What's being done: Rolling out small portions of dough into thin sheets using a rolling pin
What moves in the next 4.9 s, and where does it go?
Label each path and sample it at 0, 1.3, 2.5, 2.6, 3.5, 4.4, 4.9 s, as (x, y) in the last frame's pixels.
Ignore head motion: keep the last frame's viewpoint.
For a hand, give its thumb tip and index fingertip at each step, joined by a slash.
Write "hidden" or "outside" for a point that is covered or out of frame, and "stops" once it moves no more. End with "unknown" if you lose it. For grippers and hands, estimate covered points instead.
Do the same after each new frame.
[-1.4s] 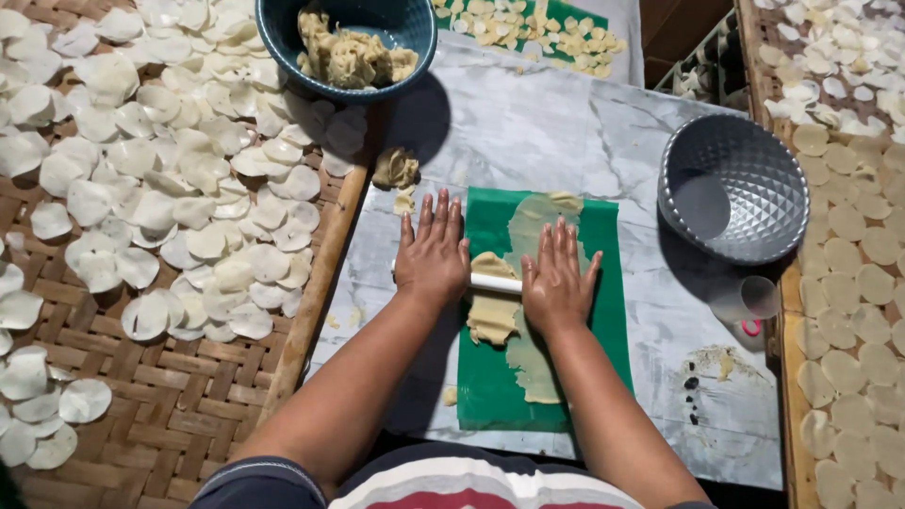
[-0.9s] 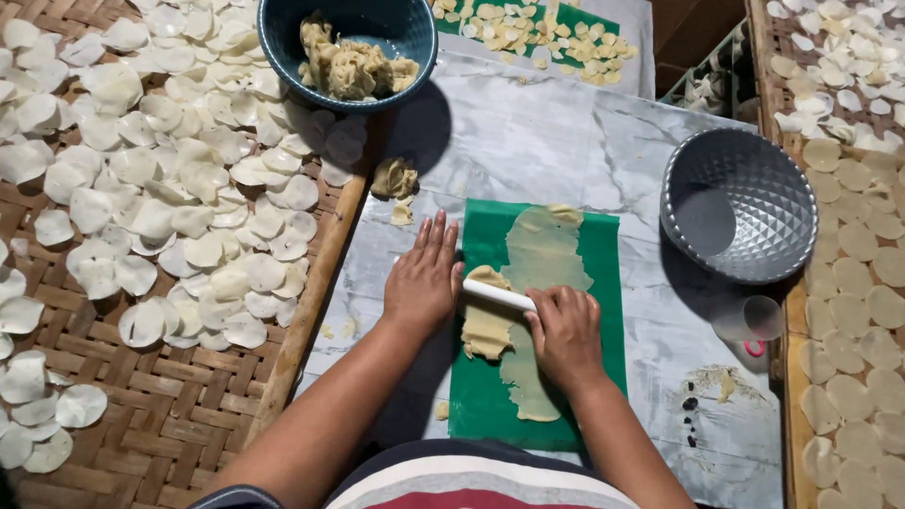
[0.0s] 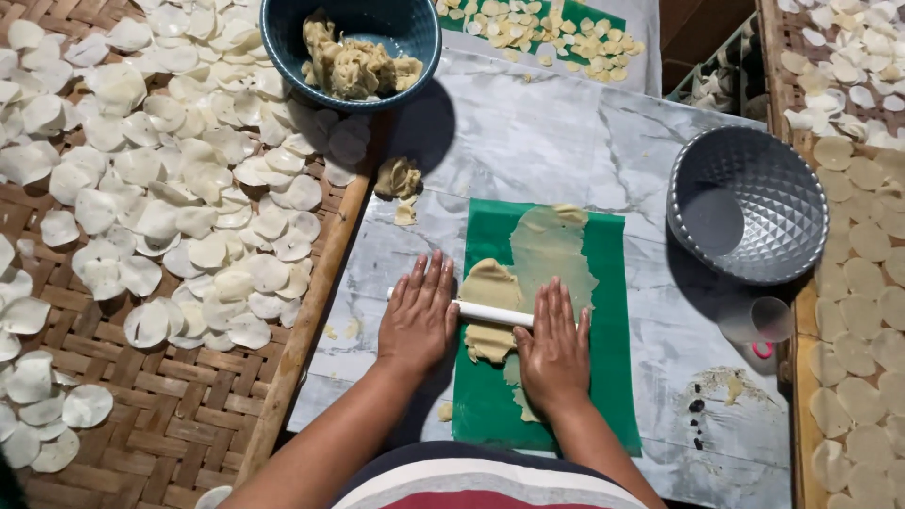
white rolling pin: (485, 312) (487, 289) (488, 303) (494, 284) (494, 266) (498, 247) (504, 249)
left hand: (455, 306)/(449, 262) (460, 246)/(447, 210) (459, 282)/(448, 242) (465, 265)/(456, 227) (466, 249)/(464, 213) (477, 231)/(468, 198) (483, 211)/(477, 175)
right hand: (516, 328)/(542, 290) (516, 276)/(535, 235) (513, 325)/(517, 301) (521, 306)/(524, 284) (513, 281)/(516, 247) (513, 257)/(536, 219) (536, 269)/(530, 241)

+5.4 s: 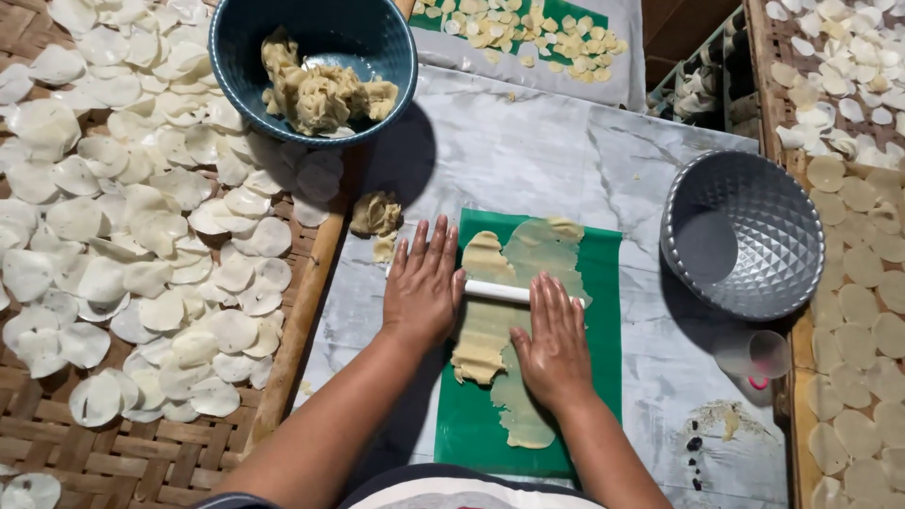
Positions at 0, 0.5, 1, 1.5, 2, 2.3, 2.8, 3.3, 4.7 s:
white rolling pin: (493, 291) (490, 254) (493, 251) (492, 253) (490, 231) (488, 257) (481, 237) (480, 263) (471, 329)
left hand: (463, 272)/(454, 229) (467, 211)/(455, 170) (471, 220)/(458, 184) (470, 223)/(457, 181) (468, 190)/(456, 153) (463, 240)/(450, 199) (455, 200)/(440, 163) (451, 198)/(438, 157) (436, 308)/(423, 261)
right hand: (511, 327)/(534, 281) (514, 250)/(540, 212) (528, 272)/(521, 244) (511, 269)/(534, 225) (507, 223)/(533, 189) (499, 288)/(518, 247) (488, 242)/(513, 201) (525, 224)/(545, 189) (522, 325)/(540, 292)

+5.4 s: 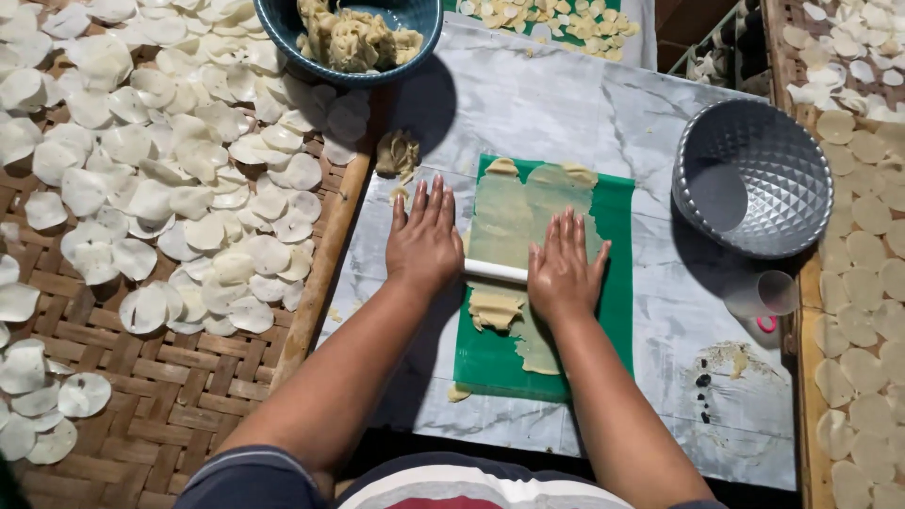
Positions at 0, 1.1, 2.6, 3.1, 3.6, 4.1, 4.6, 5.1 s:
white rolling pin: (489, 270) (486, 284) (487, 323) (482, 301) (478, 310) (476, 320) (488, 278) (485, 296)
left hand: (455, 229)/(447, 190) (448, 243)/(438, 201) (472, 306)/(466, 261) (457, 264)/(446, 226) (451, 297)/(449, 254) (512, 413)/(519, 350) (513, 373)/(522, 303) (455, 296)/(467, 283)
right hand: (534, 249)/(556, 218) (522, 264)/(535, 230) (515, 342)/(531, 301) (510, 290)/(533, 252) (514, 318)/(533, 282) (555, 344)/(562, 318) (584, 339)/(602, 310) (537, 317)/(523, 293)

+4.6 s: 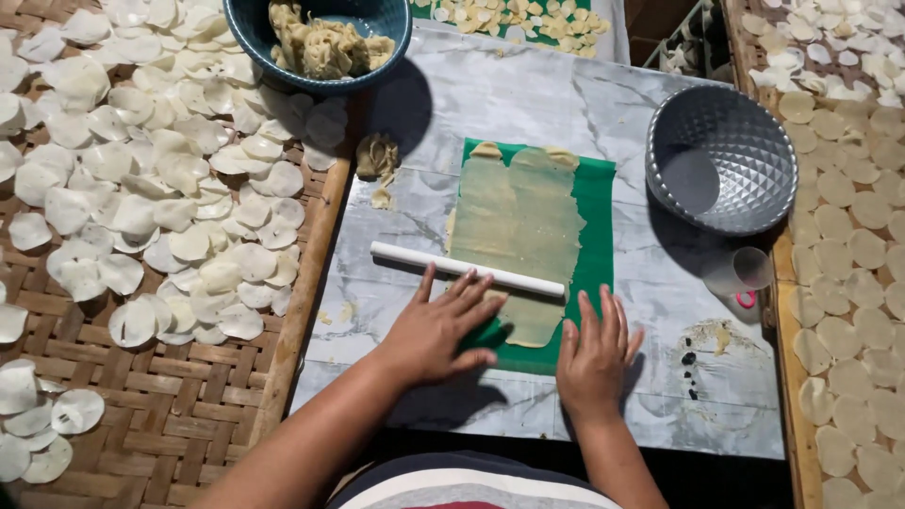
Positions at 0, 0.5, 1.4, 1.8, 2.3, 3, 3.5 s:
white rolling pin: (468, 270) (467, 289) (452, 296) (469, 303) (487, 281) (475, 305) (465, 294)
left hand: (497, 362)/(503, 293) (438, 291)/(448, 277) (425, 288)/(417, 248) (454, 304)/(454, 263) (477, 233)/(476, 195) (451, 273)/(448, 237) (437, 254)/(433, 212)
right hand: (566, 326)/(582, 297) (519, 307)/(504, 285) (485, 301)/(496, 258) (526, 330)/(515, 309) (526, 280)/(547, 249) (511, 329)/(508, 303) (491, 284)/(507, 245)

